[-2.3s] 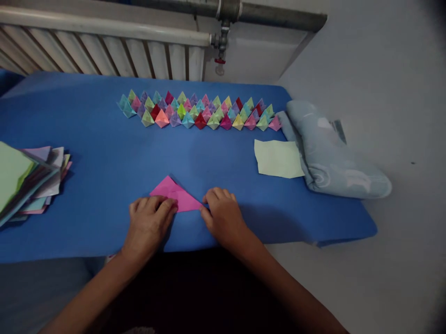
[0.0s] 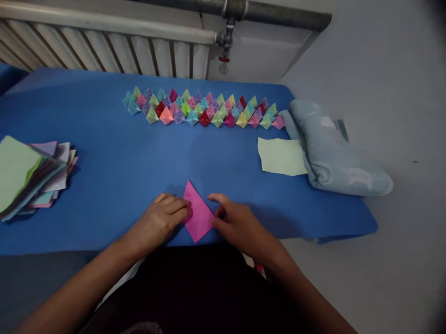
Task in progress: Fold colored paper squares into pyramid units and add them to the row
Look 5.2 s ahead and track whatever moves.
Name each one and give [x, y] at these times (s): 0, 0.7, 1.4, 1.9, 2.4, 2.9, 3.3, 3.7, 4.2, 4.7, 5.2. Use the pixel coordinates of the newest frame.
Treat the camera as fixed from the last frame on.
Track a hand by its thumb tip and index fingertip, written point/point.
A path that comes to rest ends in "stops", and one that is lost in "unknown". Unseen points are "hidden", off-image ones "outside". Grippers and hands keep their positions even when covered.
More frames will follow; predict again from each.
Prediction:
magenta folded origami paper: [197, 213] [198, 213] [197, 205] [197, 203] [196, 203] [197, 202] [194, 203] [191, 215] [188, 207] [180, 205] [182, 210]
left hand: [186, 212]/[192, 214] [189, 227]/[194, 216] [189, 219]/[192, 216] [191, 213]/[190, 214] [188, 210]/[184, 215] [185, 217]/[203, 211] [176, 227]/[189, 215] [173, 222]/[183, 216] [173, 210]/[176, 208] [166, 205]/[167, 215] [168, 211]/[167, 221]
right hand: [216, 217]/[205, 197] [210, 215]/[205, 207] [218, 218]/[213, 217] [219, 213]/[218, 217] [219, 211]/[219, 218] [221, 214]/[210, 210] [203, 207]/[202, 201] [201, 210]/[197, 207] [198, 207]/[200, 198] [194, 193]/[193, 183] [190, 205]/[186, 194]

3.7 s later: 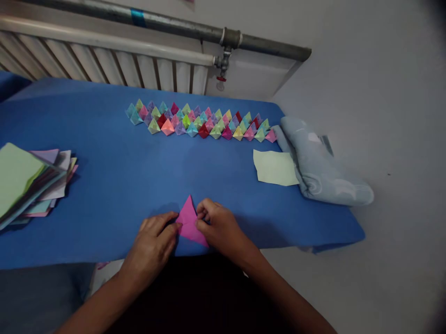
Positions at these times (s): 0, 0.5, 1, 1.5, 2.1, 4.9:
magenta folded origami paper: [190, 224] [189, 215] [181, 213] [184, 219] [189, 214] [148, 251]
left hand: [173, 230]/[183, 225] [174, 219]/[176, 216] [169, 213]/[168, 223] [170, 219]/[168, 230] [177, 210]/[176, 214] [130, 232]/[132, 239]
right hand: [201, 219]/[197, 216] [199, 215]/[201, 207] [196, 202]/[195, 192] [192, 213]/[188, 203] [186, 216]/[181, 222] [175, 241]/[179, 223]

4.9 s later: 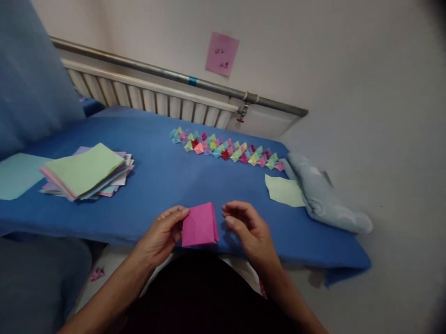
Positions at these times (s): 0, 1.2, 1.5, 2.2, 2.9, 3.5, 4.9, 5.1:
magenta folded origami paper: [200, 225] [225, 245] [225, 242] [211, 235] stops
left hand: [191, 209]/[187, 216] [221, 236]/[209, 247] [226, 239]/[215, 247] [200, 229]/[201, 224] [206, 244]/[209, 237] [206, 239]/[208, 236] [200, 230]/[198, 228] [201, 234]/[215, 232]
right hand: [226, 216]/[225, 207] [228, 242]/[228, 232] [230, 240]/[230, 231] [223, 233]/[215, 229] [222, 248]/[216, 237] [223, 242]/[219, 236] [221, 228]/[224, 234] [221, 227]/[224, 234]

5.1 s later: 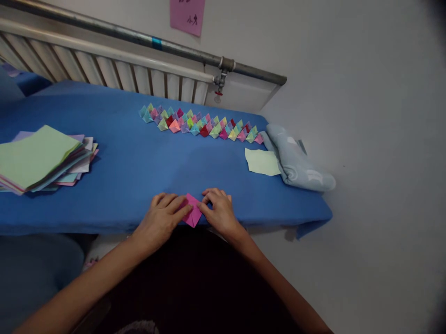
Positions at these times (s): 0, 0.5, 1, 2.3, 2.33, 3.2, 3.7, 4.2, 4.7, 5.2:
left hand: [178, 210]/[193, 206] [171, 213]/[188, 210] [185, 218]/[189, 211] [178, 211]/[180, 211] [178, 211]/[180, 211] [179, 206]/[174, 212] [178, 206]/[173, 212] [171, 211]/[185, 207] [163, 224]/[180, 213] [186, 196]/[193, 196]
right hand: [200, 201]/[203, 207] [205, 202]/[205, 203] [209, 202]/[204, 201] [191, 209]/[187, 209] [191, 209]/[187, 209] [189, 204]/[191, 210] [190, 203]/[192, 207] [189, 204]/[184, 197] [190, 205]/[186, 195] [207, 195]/[200, 187]

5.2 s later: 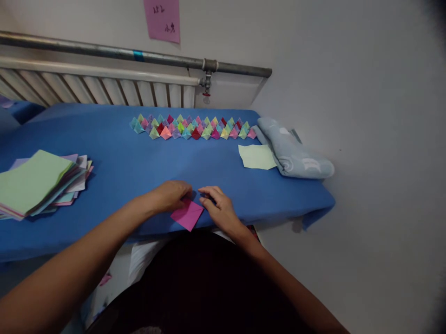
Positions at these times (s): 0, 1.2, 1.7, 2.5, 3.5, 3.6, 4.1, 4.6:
magenta folded origami paper: [187, 213] [195, 188] [193, 199] [189, 213] [189, 209] stops
left hand: [182, 201]/[190, 201] [190, 199]/[185, 195] [192, 197]/[189, 203] [182, 214]/[186, 211] [179, 209]/[178, 214] stops
right hand: [202, 197]/[195, 190] [194, 193]/[192, 193] [195, 200]/[192, 202] [193, 215]/[188, 210] [200, 208]/[201, 213] stops

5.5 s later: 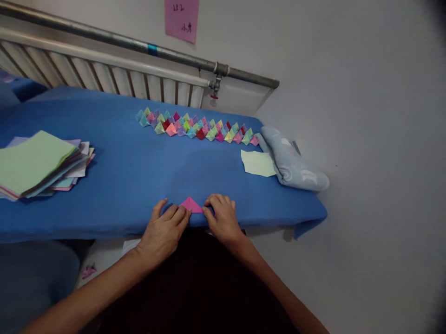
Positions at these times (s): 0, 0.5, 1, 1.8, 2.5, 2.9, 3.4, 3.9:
left hand: [179, 220]/[192, 211] [180, 222]/[188, 216] [177, 221]/[190, 212] [185, 209]/[188, 208] [188, 209]/[187, 207] [189, 208]/[187, 206] [189, 206]/[188, 205] [189, 204]/[187, 205]
right hand: [203, 206]/[202, 206] [187, 216]/[183, 203] [192, 229]/[190, 209] [216, 218]/[212, 208] [211, 214]/[205, 209] [206, 208]/[200, 200] [203, 205]/[199, 198] [200, 204]/[199, 193]

